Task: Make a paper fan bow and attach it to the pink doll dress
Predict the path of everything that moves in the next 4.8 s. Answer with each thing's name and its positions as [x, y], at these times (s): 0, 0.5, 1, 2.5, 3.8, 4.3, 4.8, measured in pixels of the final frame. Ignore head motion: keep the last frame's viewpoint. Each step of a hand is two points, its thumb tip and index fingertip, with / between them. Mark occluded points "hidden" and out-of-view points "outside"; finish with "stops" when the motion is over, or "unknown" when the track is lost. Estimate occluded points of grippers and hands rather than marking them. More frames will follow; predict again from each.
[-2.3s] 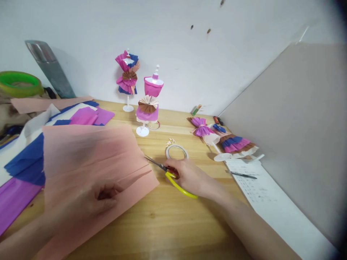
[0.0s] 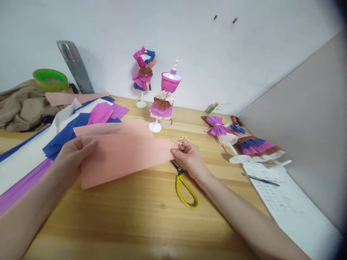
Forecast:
large peach crepe paper sheet: [125, 152] [126, 151] [125, 151] [124, 149] [124, 172] [112, 150] [104, 157]
left hand: [103, 140]/[98, 146] [106, 146]/[101, 130] [106, 153]/[105, 146] [99, 146]/[101, 145] unknown
right hand: [170, 150]/[175, 151] [174, 147]/[178, 136] [173, 149]/[175, 147] [174, 149]/[175, 151] [174, 154]/[175, 156] [163, 138]/[163, 138] [155, 132]/[152, 131]

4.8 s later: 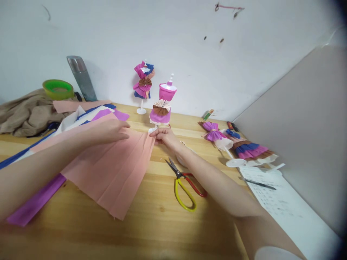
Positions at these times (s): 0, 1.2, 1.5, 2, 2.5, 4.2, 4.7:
scissors with red and yellow handles: [182, 181] [174, 181] [176, 180] [176, 171] [176, 174] [174, 204] [172, 202]
left hand: [126, 133]/[128, 128] [138, 126]/[138, 123] [140, 131]/[141, 130] [142, 182]/[151, 166] [147, 177]/[151, 168] unknown
right hand: [155, 137]/[151, 136] [179, 190]/[172, 174] [181, 189]/[173, 176] [175, 175]/[172, 172] [190, 167]/[184, 180] [182, 201]/[164, 201] [176, 200]/[163, 201]

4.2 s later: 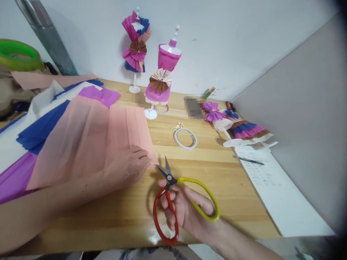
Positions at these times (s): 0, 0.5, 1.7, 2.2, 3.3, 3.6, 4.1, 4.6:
scissors with red and yellow handles: [176, 189] [172, 187] [183, 189] [154, 170] [157, 174] stops
right hand: [183, 184]/[163, 185] [177, 184]/[161, 184] [189, 202]/[170, 190] [160, 185]/[153, 158] [172, 147]/[171, 148] [164, 149]/[167, 152] [202, 124]/[202, 137] [196, 128]/[193, 133]

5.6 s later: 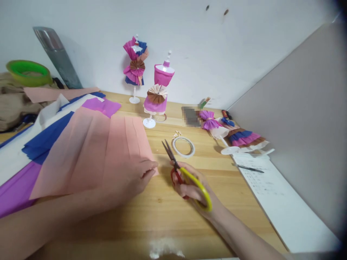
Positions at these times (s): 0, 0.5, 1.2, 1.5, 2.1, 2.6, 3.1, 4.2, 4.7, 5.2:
scissors with red and yellow handles: [180, 174] [182, 181] [181, 199] [180, 198] [179, 200] [178, 198] [175, 193] stops
right hand: [175, 188]/[171, 166] [186, 179]/[174, 183] [185, 179]/[169, 206] [183, 181]/[169, 205] [180, 182]/[168, 208] [179, 180]/[167, 203] [175, 176]/[164, 195] [175, 179]/[162, 197] stops

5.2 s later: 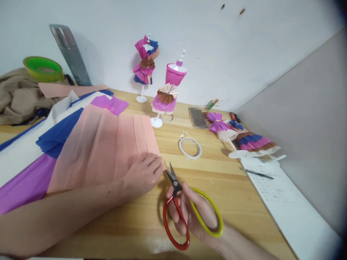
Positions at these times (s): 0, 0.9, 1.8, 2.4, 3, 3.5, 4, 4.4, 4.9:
scissors with red and yellow handles: [181, 194] [179, 192] [178, 188] [179, 187] [179, 186] [179, 187] [180, 187] [180, 188] [182, 189]
right hand: [181, 179]/[167, 196] [179, 176]/[163, 190] [181, 172]/[166, 188] [184, 173]/[169, 186] [184, 172]/[169, 185] [184, 172]/[167, 186] [186, 173]/[170, 186] [186, 175]/[171, 188] [186, 177]/[174, 188]

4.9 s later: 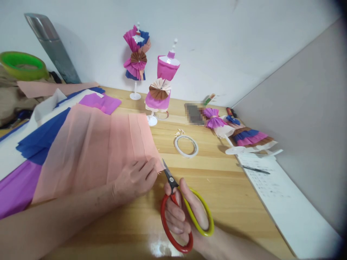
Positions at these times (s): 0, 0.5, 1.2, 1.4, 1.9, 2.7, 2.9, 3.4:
right hand: [180, 179]/[168, 192] [179, 179]/[164, 194] [180, 176]/[164, 194] [180, 176]/[164, 192] stops

